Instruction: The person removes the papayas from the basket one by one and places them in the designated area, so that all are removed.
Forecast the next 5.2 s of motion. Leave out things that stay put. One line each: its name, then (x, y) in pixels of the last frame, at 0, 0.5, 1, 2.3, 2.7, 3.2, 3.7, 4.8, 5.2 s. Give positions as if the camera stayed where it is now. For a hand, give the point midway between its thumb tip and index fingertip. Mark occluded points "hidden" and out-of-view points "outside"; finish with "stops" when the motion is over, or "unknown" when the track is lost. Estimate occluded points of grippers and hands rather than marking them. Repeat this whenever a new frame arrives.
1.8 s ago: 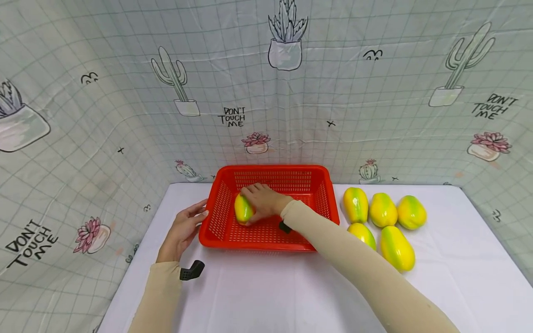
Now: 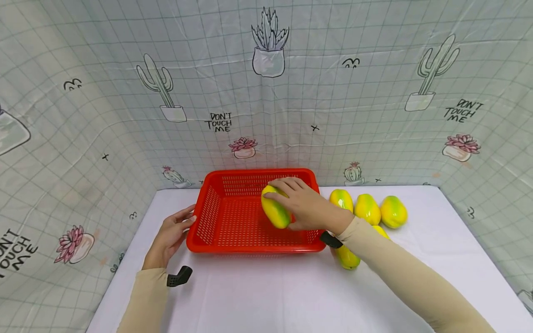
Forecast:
yellow-green papaya: (276, 207) (295, 201) (317, 201) (380, 222) (394, 227) (411, 232) (414, 240) (407, 247) (407, 246)
right hand: (277, 211) (296, 206) (318, 206) (380, 227) (393, 232) (409, 235) (414, 241) (404, 247) (405, 246)

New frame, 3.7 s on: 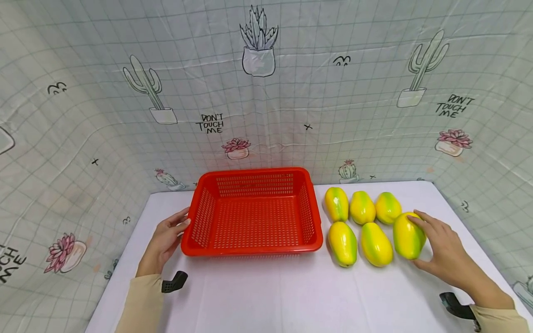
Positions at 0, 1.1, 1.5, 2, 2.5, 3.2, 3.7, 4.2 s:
right hand: (409, 237) (400, 243) (400, 243) (399, 242) (398, 243) (399, 242) (400, 236) (406, 224)

